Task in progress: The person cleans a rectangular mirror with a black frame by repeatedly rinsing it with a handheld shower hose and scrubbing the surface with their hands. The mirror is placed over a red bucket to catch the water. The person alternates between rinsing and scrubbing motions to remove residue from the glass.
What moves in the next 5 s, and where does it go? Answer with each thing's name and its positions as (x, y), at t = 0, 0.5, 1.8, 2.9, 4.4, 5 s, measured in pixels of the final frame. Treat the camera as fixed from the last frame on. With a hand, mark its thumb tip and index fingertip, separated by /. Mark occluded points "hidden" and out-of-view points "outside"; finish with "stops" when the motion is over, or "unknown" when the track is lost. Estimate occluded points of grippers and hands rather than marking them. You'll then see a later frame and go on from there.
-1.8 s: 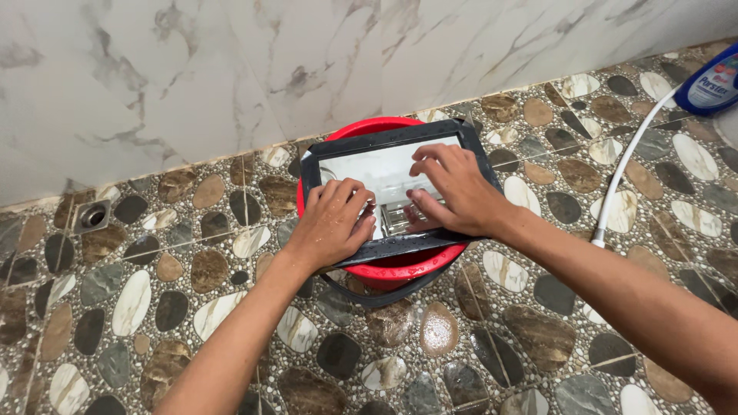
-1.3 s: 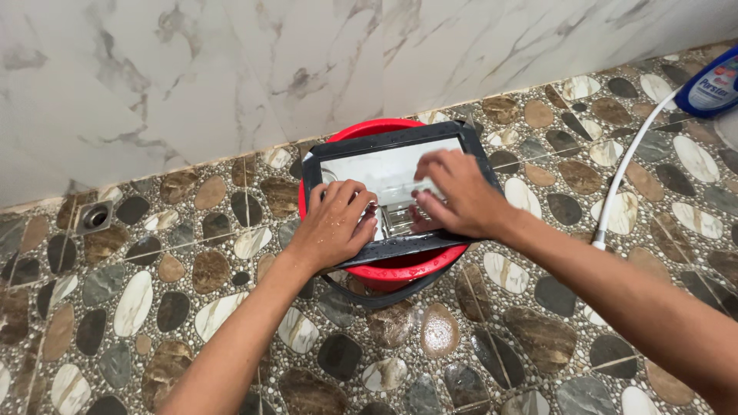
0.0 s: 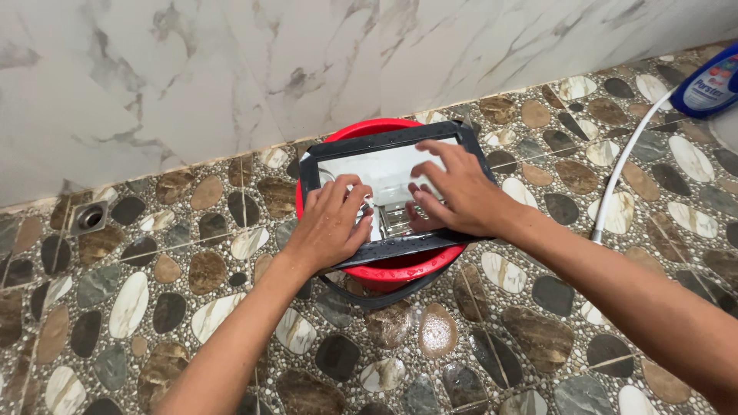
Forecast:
white handheld shower sprayer with hose: (596, 239) (596, 239) (596, 239) (596, 239) (596, 239) (596, 266)
left hand: (367, 219)/(368, 192) (368, 218)/(366, 200) (367, 219)/(367, 199) (368, 221)/(368, 198) (368, 219)/(367, 201) (332, 180)/(340, 165)
right hand: (422, 197)/(419, 175) (422, 191)/(426, 163) (425, 195)/(424, 172) (432, 180)/(429, 163) (490, 146)/(489, 138) (576, 263)/(589, 273)

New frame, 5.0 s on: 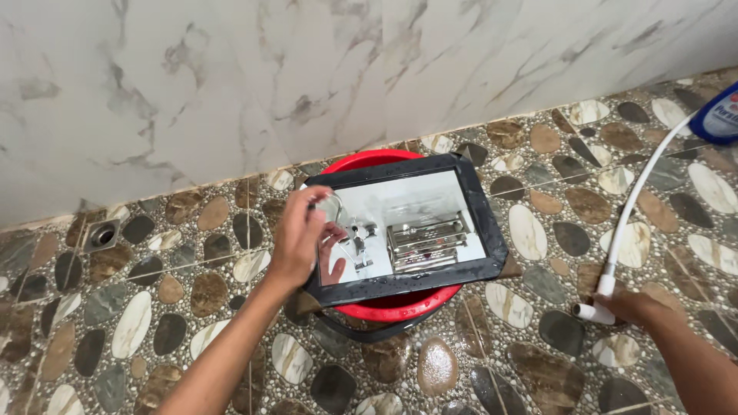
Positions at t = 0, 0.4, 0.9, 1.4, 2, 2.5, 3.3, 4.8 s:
white handheld shower sprayer with hose: (602, 297) (601, 290) (620, 265) (617, 260) (620, 263) (622, 265) (627, 265) (617, 262)
left hand: (318, 211)/(328, 195) (291, 199)/(303, 164) (288, 198)/(313, 166) (292, 199)/(319, 171) (293, 192)/(318, 170) (303, 179)/(332, 163) (312, 179)/(347, 174) (444, 215)/(449, 193)
right hand: (583, 292)/(597, 302) (582, 287)/(597, 302) (609, 258)/(609, 271) (608, 258)/(606, 268) (608, 263)/(603, 273) (610, 262)/(603, 277) (611, 261)/(599, 271) (607, 262)/(598, 269)

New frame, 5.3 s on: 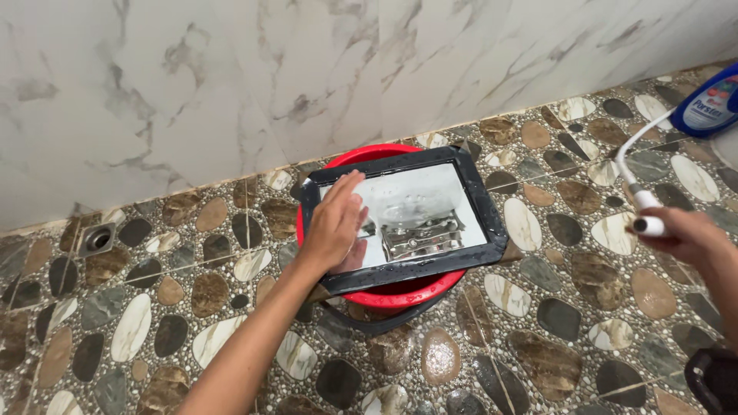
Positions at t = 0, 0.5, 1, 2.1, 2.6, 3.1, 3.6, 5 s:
white handheld shower sprayer with hose: (648, 212) (676, 177) (676, 185) (669, 186) (666, 188) stops
left hand: (356, 199)/(361, 177) (333, 191)/(347, 174) (335, 192)/(346, 176) (342, 189)/(346, 171) (347, 186)/(355, 171) (343, 185)/(352, 170) (342, 186)/(355, 173) (341, 184)/(358, 174)
right hand: (638, 217)/(642, 222) (663, 169)/(662, 181) (665, 181)/(666, 189) (661, 183)/(666, 190) (657, 185)/(667, 194) (659, 186)/(663, 196) stops

